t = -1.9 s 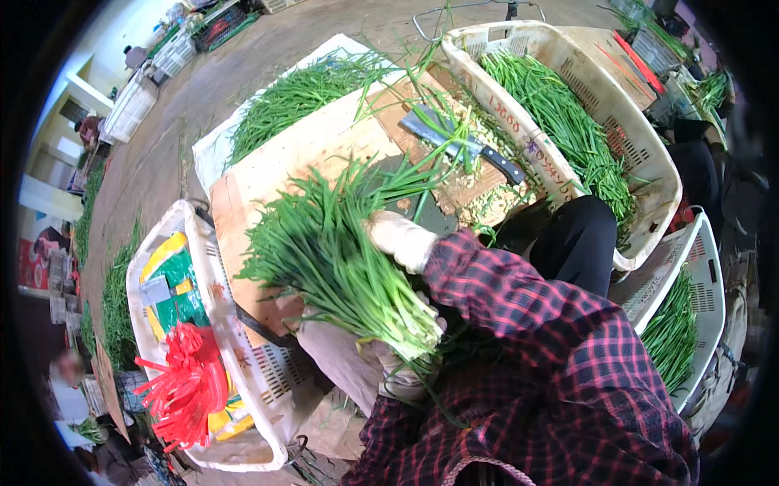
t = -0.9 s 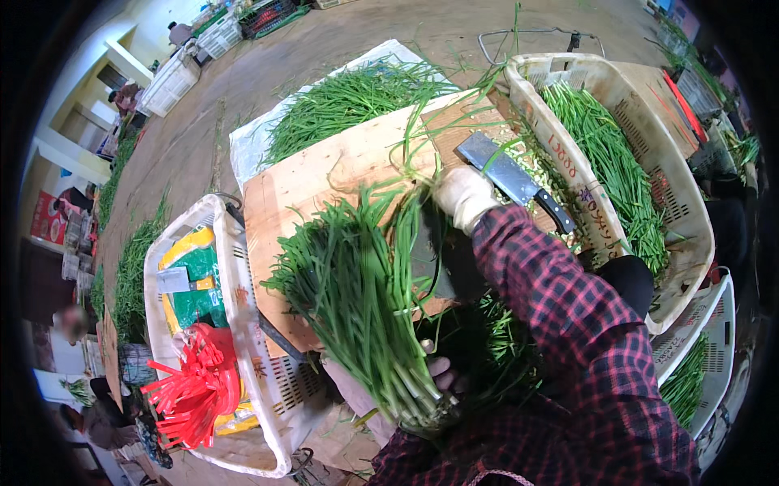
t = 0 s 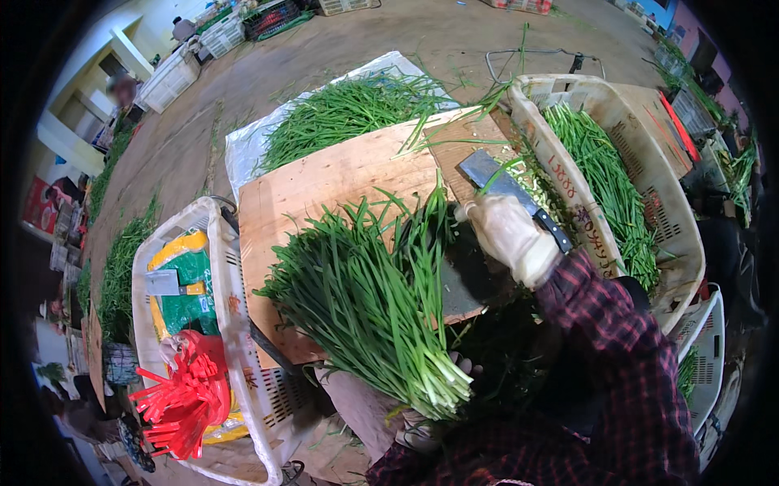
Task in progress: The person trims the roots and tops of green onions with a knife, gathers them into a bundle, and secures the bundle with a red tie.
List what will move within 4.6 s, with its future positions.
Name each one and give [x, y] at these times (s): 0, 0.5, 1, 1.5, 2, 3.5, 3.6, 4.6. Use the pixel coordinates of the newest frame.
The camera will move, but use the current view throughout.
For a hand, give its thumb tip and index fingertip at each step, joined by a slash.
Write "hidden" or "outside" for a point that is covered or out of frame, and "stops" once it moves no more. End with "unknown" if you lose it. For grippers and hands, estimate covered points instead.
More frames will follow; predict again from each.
bunch of green onions: [368, 306] [365, 312] [368, 314] [382, 313] [373, 313] [398, 329] [400, 333] [413, 363]
left hand: [407, 370]/[438, 351] [397, 370]/[424, 352] [398, 368]/[427, 350] [408, 362]/[436, 342] [402, 366]/[430, 343] [407, 415]/[421, 381] [402, 421]/[419, 391] [410, 384]/[347, 337]
right hand: [477, 217]/[470, 217] [470, 117]/[473, 120] [487, 136]/[478, 127] [487, 117]/[482, 115] [457, 136]/[460, 122] [452, 323]/[414, 322] [452, 323]/[413, 323] [444, 343]/[416, 343]

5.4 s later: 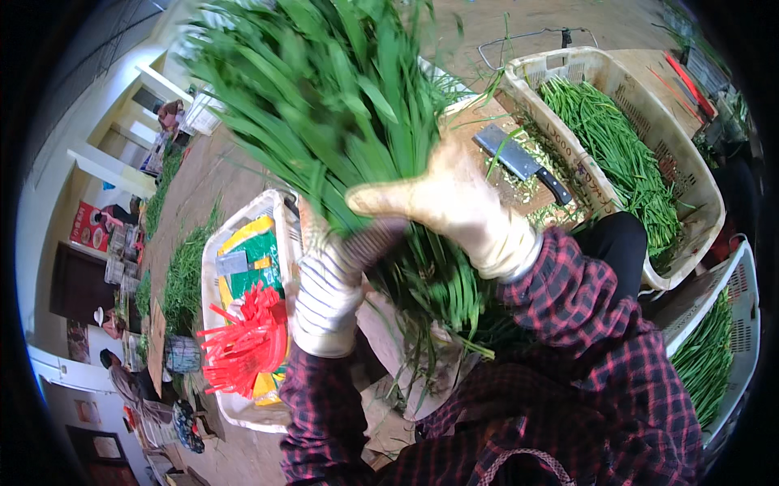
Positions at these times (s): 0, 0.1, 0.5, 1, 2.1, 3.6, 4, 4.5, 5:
bunch of green onions: [359, 158] [363, 124] [416, 164] [414, 175] [419, 158] [377, 169] [332, 136] [337, 110] [348, 62]
left hand: [415, 225]/[388, 178] [387, 192]/[365, 149] [420, 193]/[410, 162] [411, 166]/[407, 139] [410, 139]/[408, 119] [334, 119]/[337, 95] [266, 74]/[264, 66] [221, 61]/[210, 63] [201, 25]/[178, 30]
right hand: [378, 199]/[379, 143] [349, 172]/[346, 109] [428, 190]/[420, 137] [425, 153]/[439, 151] [388, 142]/[376, 102] [458, 259]/[466, 252] [488, 326]/[483, 299] [490, 318]/[485, 293] [453, 228]/[445, 238]

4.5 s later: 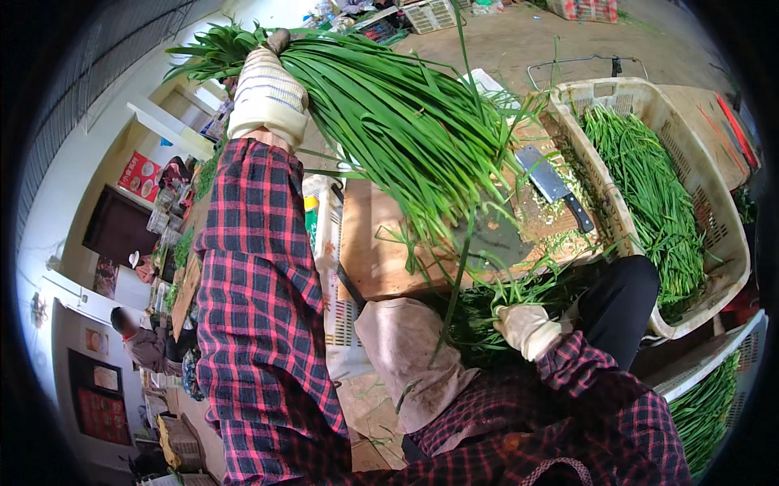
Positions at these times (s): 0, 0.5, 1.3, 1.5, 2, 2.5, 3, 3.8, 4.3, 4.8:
bunch of green onions: [383, 109] [383, 72] [326, 90] [331, 115] [360, 127] [386, 119] [343, 131] [344, 147] [344, 158] [346, 166]
left hand: [282, 53]/[273, 53] [262, 26]/[243, 25] [247, 72]/[201, 54] [231, 65]/[213, 65] [240, 55]/[224, 52] [276, 52]/[272, 51] [287, 101]/[251, 66] [255, 100]/[263, 98] [239, 105]/[256, 102] [234, 121]/[250, 114]
right hand: [493, 325]/[494, 301] [461, 228]/[454, 237] [507, 338]/[516, 295] [474, 233]/[459, 208] [486, 245]/[469, 226] [474, 263]/[476, 237] [449, 287]/[451, 286] [439, 248]/[454, 215] [456, 265]/[464, 241] [465, 284]/[470, 265]

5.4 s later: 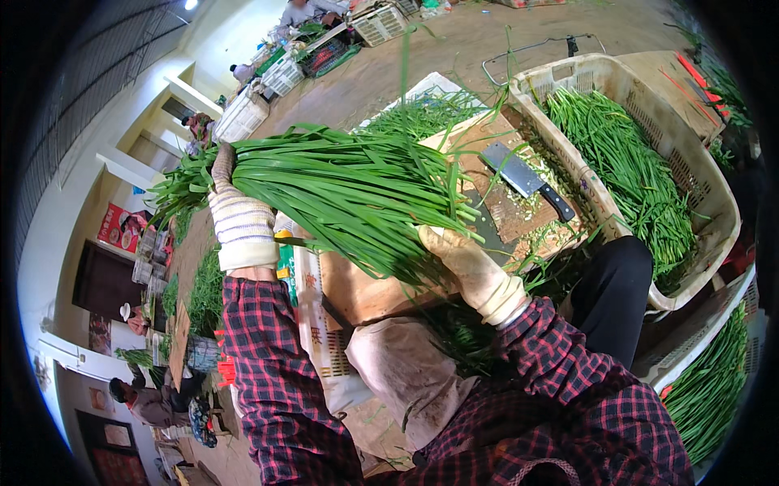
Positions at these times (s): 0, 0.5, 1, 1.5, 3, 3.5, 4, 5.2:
bunch of green onions: [335, 194] [336, 196] [332, 203] [334, 217] [350, 233] [329, 243] [314, 242] [312, 295]
left hand: [235, 135]/[251, 132] [219, 144]/[236, 139] [217, 152]/[233, 146] [213, 175]/[229, 168] [206, 189]/[223, 178] [182, 215]/[197, 204] [166, 224]/[182, 213] [161, 296]/[172, 279]
right hand: [428, 227]/[411, 230] [486, 295]/[493, 299] [463, 218]/[465, 217] [519, 344]/[521, 328] [456, 249]/[434, 246] [487, 312]/[479, 318] [465, 301]/[459, 245] [511, 308]/[511, 292]

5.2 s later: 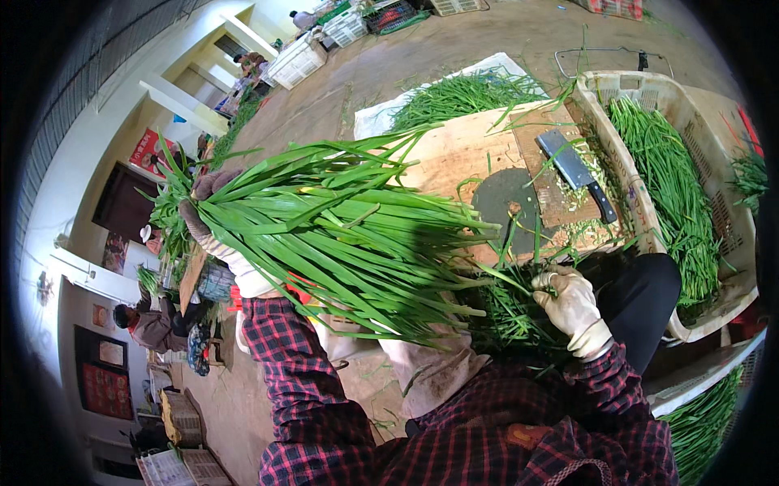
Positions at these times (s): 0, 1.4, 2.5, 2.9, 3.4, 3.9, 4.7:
bunch of green onions: [335, 237] [338, 279] [337, 300] [343, 292] [344, 312] [343, 308] [333, 306]
left hand: [176, 213]/[191, 198] [220, 265]/[240, 237] [235, 302]/[238, 282] [228, 300]/[245, 279] [228, 311]/[235, 299] [236, 309]/[238, 288] [246, 317]/[243, 306]
right hand: [529, 294]/[532, 277] [490, 305]/[491, 295] [490, 311]/[483, 290] [458, 280]/[444, 254] [451, 293]/[460, 288] [449, 304]/[450, 300] [363, 280]/[366, 290]

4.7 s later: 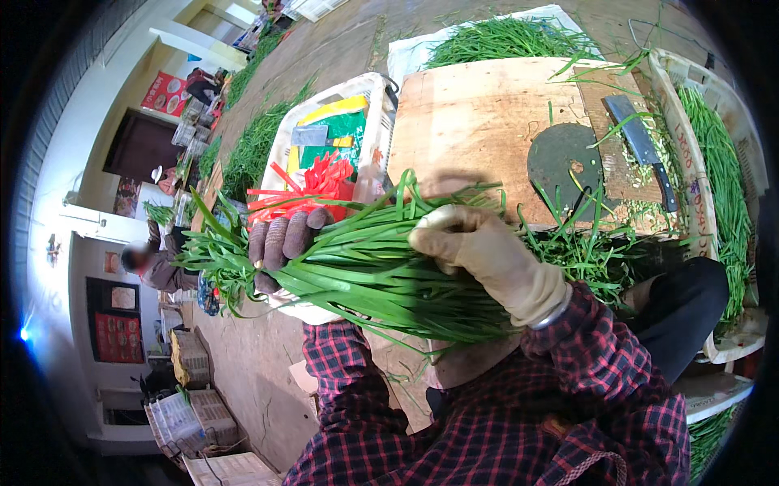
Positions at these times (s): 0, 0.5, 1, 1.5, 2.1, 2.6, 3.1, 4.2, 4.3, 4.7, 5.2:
bunch of green onions: [371, 265] [395, 269] [389, 289] [402, 291] [349, 197] [330, 108] [303, 144] [424, 50] [419, 54] [358, 60] [416, 34]
left hand: [257, 280]/[252, 265] [255, 290]/[255, 272] [258, 319]/[250, 297] [251, 339]/[245, 313] [142, 90]/[160, 72] [103, 52]/[117, 43] [107, 48]/[120, 46] outside outside outside outside
right hand: [417, 235]/[418, 247] [501, 232]/[511, 233] [547, 236]/[555, 193] [589, 257]/[593, 243] [512, 226]/[503, 233] [552, 168]/[523, 131] [506, 231]/[488, 189] [553, 211]/[543, 167] [558, 214]/[545, 193] [554, 246]/[547, 218] [566, 160]/[552, 151]

